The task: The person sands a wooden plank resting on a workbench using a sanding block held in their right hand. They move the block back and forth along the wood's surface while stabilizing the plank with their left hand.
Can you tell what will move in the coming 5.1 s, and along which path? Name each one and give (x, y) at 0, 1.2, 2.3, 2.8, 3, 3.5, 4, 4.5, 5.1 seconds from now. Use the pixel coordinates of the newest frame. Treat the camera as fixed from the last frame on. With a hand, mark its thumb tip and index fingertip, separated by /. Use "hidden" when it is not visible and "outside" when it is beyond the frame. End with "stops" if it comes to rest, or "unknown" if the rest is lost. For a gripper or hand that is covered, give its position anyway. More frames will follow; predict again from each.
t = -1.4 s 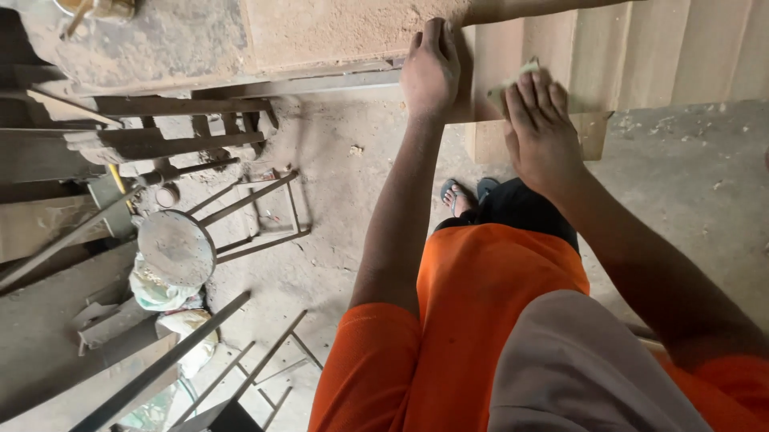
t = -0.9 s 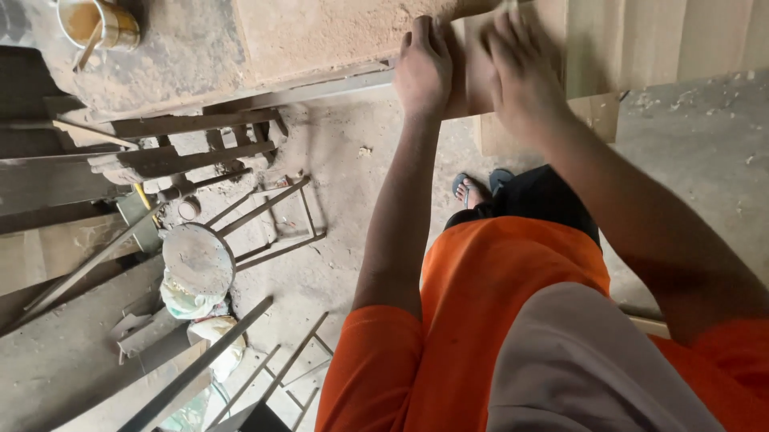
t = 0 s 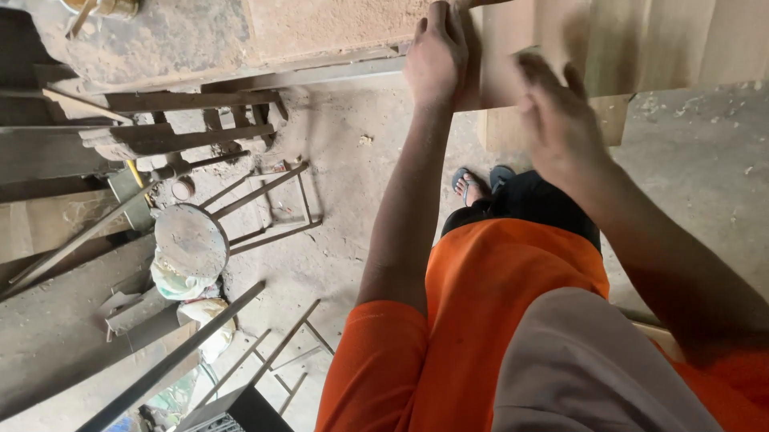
pale yellow folded sandpaper pad: (535, 66) (568, 20) (480, 80) (484, 81) outside (508, 89) (533, 166) (572, 165) (492, 71)
left hand: (452, 10)/(451, 22) (452, 10)/(453, 14) (440, 79)/(448, 75) (440, 74)/(464, 67) (434, 74)/(460, 54) (438, 83)/(456, 60) (481, 143)/(460, 114) (525, 113)/(482, 75) outside
right hand: (530, 90)/(517, 58) (536, 87)/(514, 29) (467, 120)/(473, 76) (468, 127)/(470, 84) (459, 54)/outside (464, 47)/outside (533, 184)/(525, 152) (586, 182)/(563, 154) (494, 117)/(490, 72)

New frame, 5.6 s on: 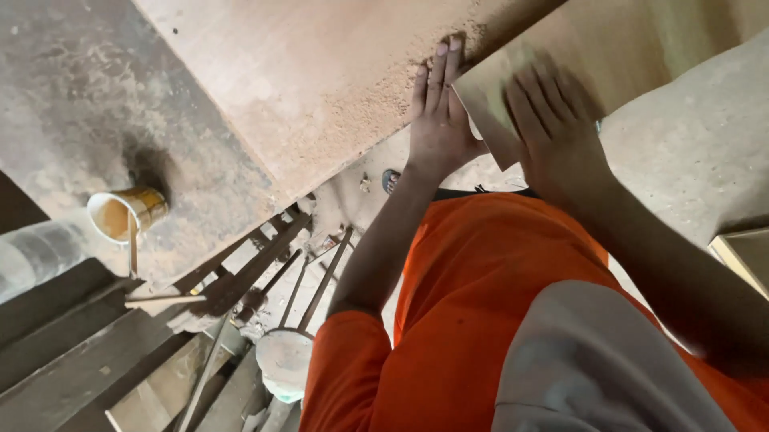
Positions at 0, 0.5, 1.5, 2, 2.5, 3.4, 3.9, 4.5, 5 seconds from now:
pale yellow folded sandpaper pad: (521, 72) (539, 134) (502, 48) (513, 49) (547, 135) (557, 131) (542, 64) (536, 36) (587, 114)
left hand: (503, 127)/(465, 58) (511, 135)/(459, 55) (499, 108)/(460, 50) (508, 115)/(463, 54) (517, 112)/(461, 47) (522, 111)/(464, 44) (519, 116)/(458, 41) (506, 118)/(455, 50) (511, 122)/(455, 53)
right hand: (526, 124)/(510, 87) (546, 176)/(535, 138) (506, 99)/(490, 49) (509, 103)/(502, 55) (552, 171)/(523, 144) (560, 165)/(527, 134) (551, 123)/(515, 92) (539, 88)/(508, 33) (583, 150)/(556, 119)

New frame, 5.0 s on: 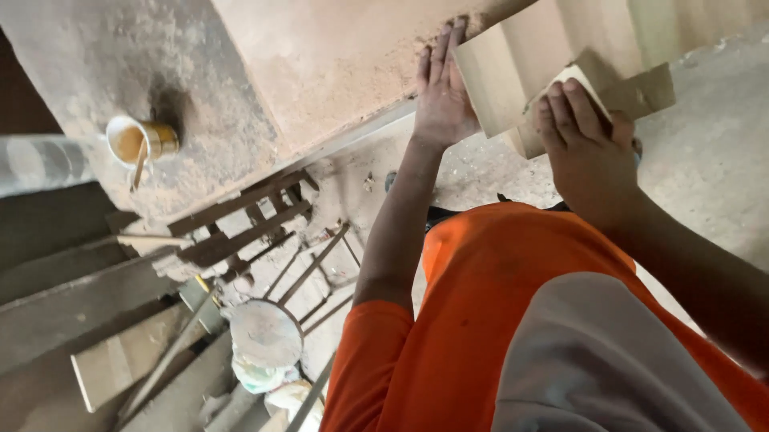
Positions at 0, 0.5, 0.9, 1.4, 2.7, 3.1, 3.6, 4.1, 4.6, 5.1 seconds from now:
pale yellow folded sandpaper pad: (567, 91) (565, 73) (555, 55) (648, 44) outside outside outside outside outside (643, 45)
left hand: (506, 110)/(461, 35) (507, 112)/(461, 36) (500, 112)/(462, 38) (506, 4)/outside outside/(505, 13) stops
right hand: (561, 125)/(540, 94) (549, 124)/(536, 86) (546, 108)/(533, 71) (607, 105)/(616, 65) (560, 37)/(565, 1) (571, 55)/(574, 22) (560, 32)/outside (562, 29)/outside (588, 44)/(600, 16) (608, 79)/(608, 53)

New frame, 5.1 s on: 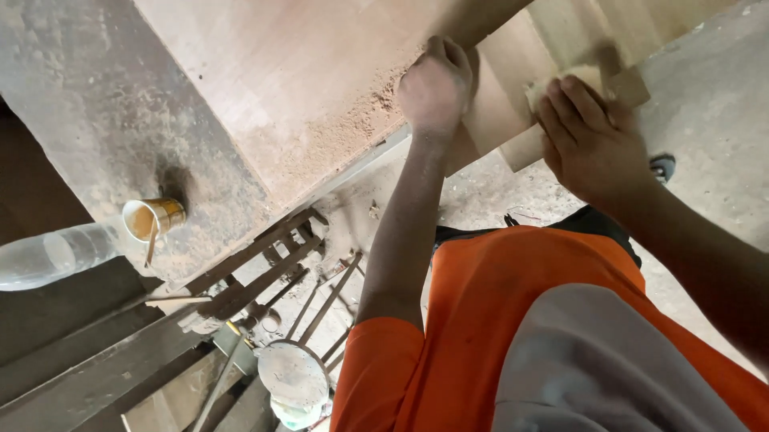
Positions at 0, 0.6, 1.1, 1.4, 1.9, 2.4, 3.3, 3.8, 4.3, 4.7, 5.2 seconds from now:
pale yellow folded sandpaper pad: (565, 89) (518, 41) (502, 16) (537, 78) (517, 44) (561, 113) (546, 87) (541, 68) (521, 40) (536, 66) (512, 22)
right hand: (540, 121)/(537, 98) (498, 95)/(496, 62) (485, 79)/(485, 43) (515, 120)/(511, 91) (500, 101)/(497, 70) (544, 156)/(539, 125) (514, 139)/(520, 97) (517, 119)/(515, 88) (501, 102)/(502, 62) (511, 123)/(511, 82) (492, 86)/(493, 44)

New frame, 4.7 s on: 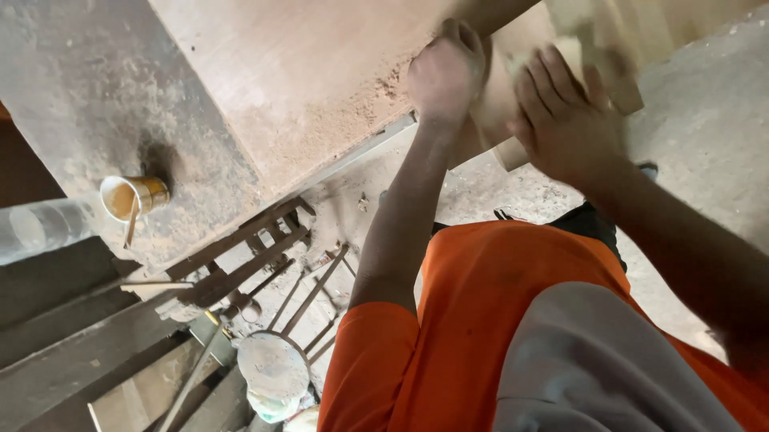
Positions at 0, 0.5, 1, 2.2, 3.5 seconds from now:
pale yellow folded sandpaper pad: (547, 60) (526, 12) (517, 1) (565, 57) (534, 11)
left hand: (463, 31)/(462, 45) (459, 32)/(461, 49) (459, 32)/(457, 50) (609, 75)/(560, 56) (583, 34)/(532, 19)
right hand: (517, 116)/(520, 74) (500, 77)/(504, 34) (488, 73)/(494, 25) outside outside

